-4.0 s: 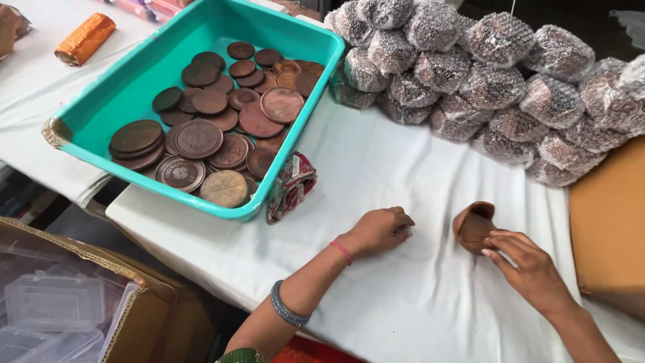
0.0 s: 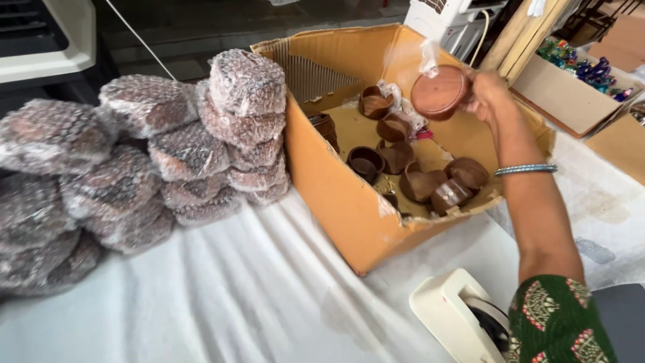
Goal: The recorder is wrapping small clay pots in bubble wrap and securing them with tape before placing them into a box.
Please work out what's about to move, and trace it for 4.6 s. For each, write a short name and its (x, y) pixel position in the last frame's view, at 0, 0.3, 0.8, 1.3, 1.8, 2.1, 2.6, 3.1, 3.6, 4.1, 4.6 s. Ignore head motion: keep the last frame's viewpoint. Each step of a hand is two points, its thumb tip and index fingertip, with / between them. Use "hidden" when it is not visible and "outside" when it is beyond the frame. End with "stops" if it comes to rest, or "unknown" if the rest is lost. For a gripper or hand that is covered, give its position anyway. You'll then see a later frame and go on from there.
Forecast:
brown wooden coaster holder: (440, 92) (453, 103) (426, 229) outside outside outside outside outside stops
scrap of clear plastic tape: (429, 57) (432, 62) (373, 173) (356, 338) (354, 317) (487, 175) hidden hidden hidden hidden hidden
right hand: (463, 81)/(453, 87) (482, 67)/(467, 71) (465, 175)/(452, 184) (418, 288)/(402, 288) (398, 317)/(384, 320) (351, 359)/outside outside outside outside/(200, 358) outside (243, 352)/(206, 317)

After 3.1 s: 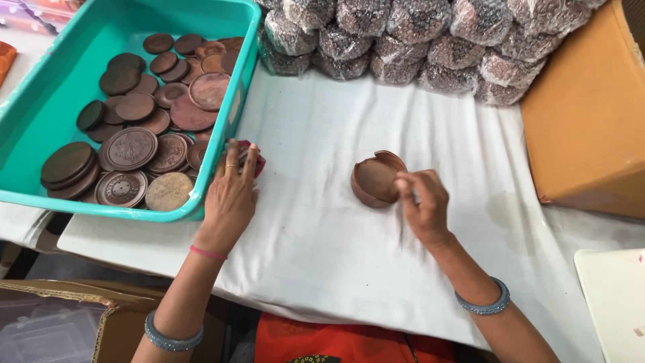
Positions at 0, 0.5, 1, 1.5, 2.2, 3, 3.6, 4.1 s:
red patterned cloth: (247, 160) (262, 164) (389, 197) (452, 175) (408, 170) (405, 183) (411, 188) (402, 182)
left hand: (255, 187)/(250, 145) (255, 173)/(260, 160) (389, 187)/(399, 164) (396, 181)/(395, 158) (386, 163)/(394, 141) (387, 165)/(398, 160) (410, 188)/(408, 146) (394, 168)/(396, 153)
right hand: (392, 184)/(394, 182) (426, 172)/(429, 162) (375, 227)/(404, 185) (484, 160)/(458, 134) (476, 156)/(453, 148) (440, 180)/(430, 159) (445, 175)/(434, 167) (430, 181)/(442, 150)

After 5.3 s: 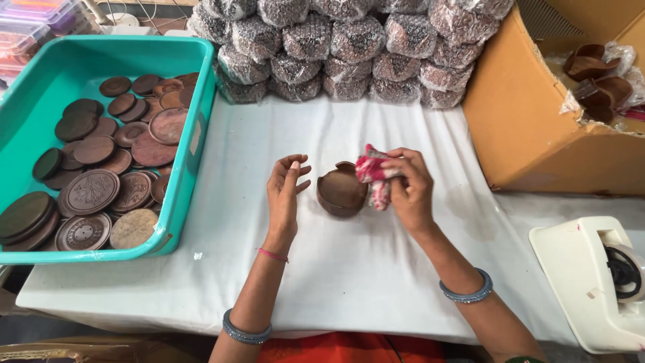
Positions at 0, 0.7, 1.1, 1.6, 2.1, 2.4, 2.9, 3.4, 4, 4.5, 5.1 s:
brown wooden coaster holder: (342, 190) (334, 170) (349, 162) (347, 171) (344, 160) (346, 158) (348, 160) (346, 165) (353, 157) (353, 161) (346, 159)
red patterned cloth: (377, 173) (346, 185) (351, 185) (349, 180) (358, 162) (356, 173) (359, 164) (363, 164) (356, 171) (368, 179) (372, 146)
left hand: (296, 161)/(303, 156) (341, 172)/(335, 150) (352, 160)/(358, 149) (348, 157)/(353, 147) (348, 157)/(349, 140) (352, 163)/(344, 137) (348, 162)/(344, 140) (348, 161)/(345, 141) (358, 175)/(341, 139) (361, 179)/(338, 138) (354, 178)/(334, 143)
right hand: (391, 172)/(383, 161) (347, 183)/(346, 166) (350, 194)/(344, 170) (348, 187)/(343, 165) (358, 176)/(349, 169) (356, 179)/(351, 160) (358, 178)/(351, 177) (365, 177)/(359, 177) (347, 189)/(350, 168) (347, 189)/(350, 169) (358, 179)/(355, 161)

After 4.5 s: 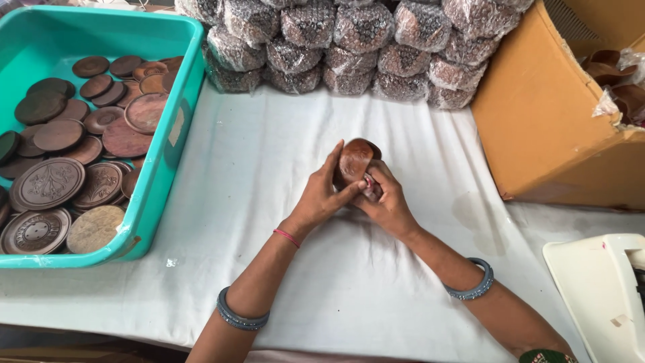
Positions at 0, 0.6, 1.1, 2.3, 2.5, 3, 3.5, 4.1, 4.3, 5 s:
brown wooden coaster holder: (358, 165) (349, 164) (355, 167) (348, 164) (346, 165) (357, 156) (359, 161) (340, 165) (346, 167) (352, 168)
red patterned cloth: (371, 186) (377, 149) (364, 189) (361, 181) (372, 166) (364, 179) (366, 187) (382, 154) (387, 149) (383, 176)
left hand: (363, 185)/(339, 138) (355, 184)/(334, 144) (356, 179)/(340, 141) (355, 175)/(340, 139) (350, 171)/(336, 138) (359, 181)/(336, 136) (362, 181)/(341, 138) (351, 171)/(330, 141) (359, 177)/(337, 141) (361, 180)/(341, 142)
right hand: (347, 196)/(351, 173) (359, 185)/(357, 165) (364, 196)/(358, 183) (361, 203)/(347, 192) (368, 194)/(358, 185) (359, 195)/(360, 178) (351, 198)/(351, 176) (374, 172)/(365, 160) (370, 175)/(360, 165) (364, 205)/(356, 189)

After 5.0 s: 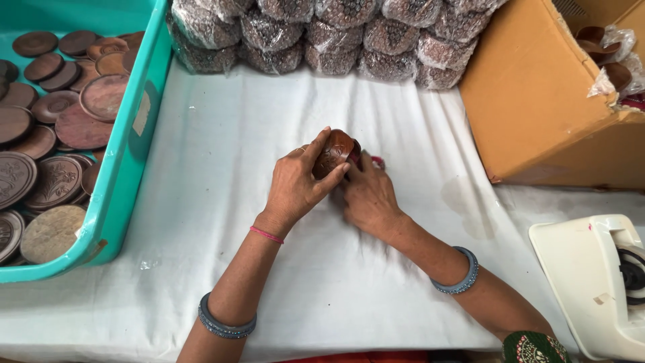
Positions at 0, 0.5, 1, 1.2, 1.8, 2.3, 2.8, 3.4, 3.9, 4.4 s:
brown wooden coaster holder: (338, 154) (325, 150) (331, 153) (328, 152) (332, 152) (316, 154) (326, 156) (335, 158) (322, 151) (339, 165)
red patterned cloth: (370, 161) (349, 149) (367, 153) (374, 150) (338, 182) (355, 149) (360, 148) (368, 146) (348, 148) (368, 178)
left hand: (348, 168)/(325, 127) (334, 159)/(319, 126) (339, 162)/(324, 124) (336, 161)/(321, 125) (335, 157)/(323, 120) (283, 135)/(300, 129) (291, 137)/(309, 135) (299, 139)/(319, 136) (287, 139)/(307, 134) (315, 137)/(330, 139)
right hand: (350, 193)/(342, 176) (342, 169)/(344, 142) (342, 187)/(333, 186) (350, 179)/(344, 177) (344, 183)/(338, 171) (356, 169)/(354, 147) (362, 158)/(356, 136) (370, 160)/(367, 135) (346, 171)/(345, 142) (373, 143)/(352, 142)

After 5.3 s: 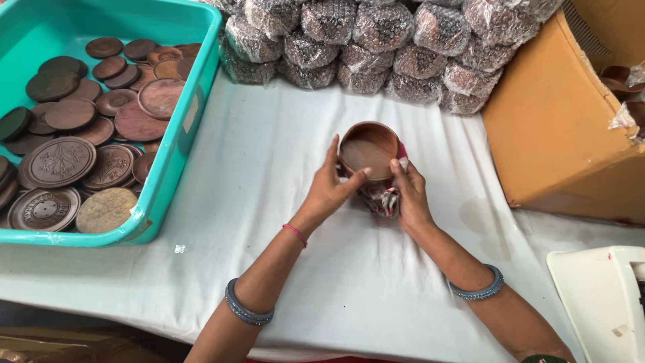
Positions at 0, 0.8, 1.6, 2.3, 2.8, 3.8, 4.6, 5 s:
brown wooden coaster holder: (369, 151) (355, 174) (362, 172) (356, 174) (347, 180) (351, 181) (367, 172) (366, 176)
red patterned cloth: (384, 195) (389, 162) (359, 202) (369, 205) (378, 160) (387, 181) (364, 202) (388, 189)
left hand: (369, 174)/(333, 136) (370, 177)/(349, 147) (372, 176)/(357, 148) (352, 165)/(342, 147) (346, 162)/(339, 150) (317, 185)/(341, 175) (369, 175)/(345, 144) (361, 178)/(349, 149)
right hand: (396, 164)/(390, 165) (373, 177)/(369, 174) (364, 205)/(359, 203) (368, 197)/(362, 197) (378, 183)/(364, 172) (403, 180)/(393, 160) (356, 206)/(357, 180) (368, 214)/(361, 203)

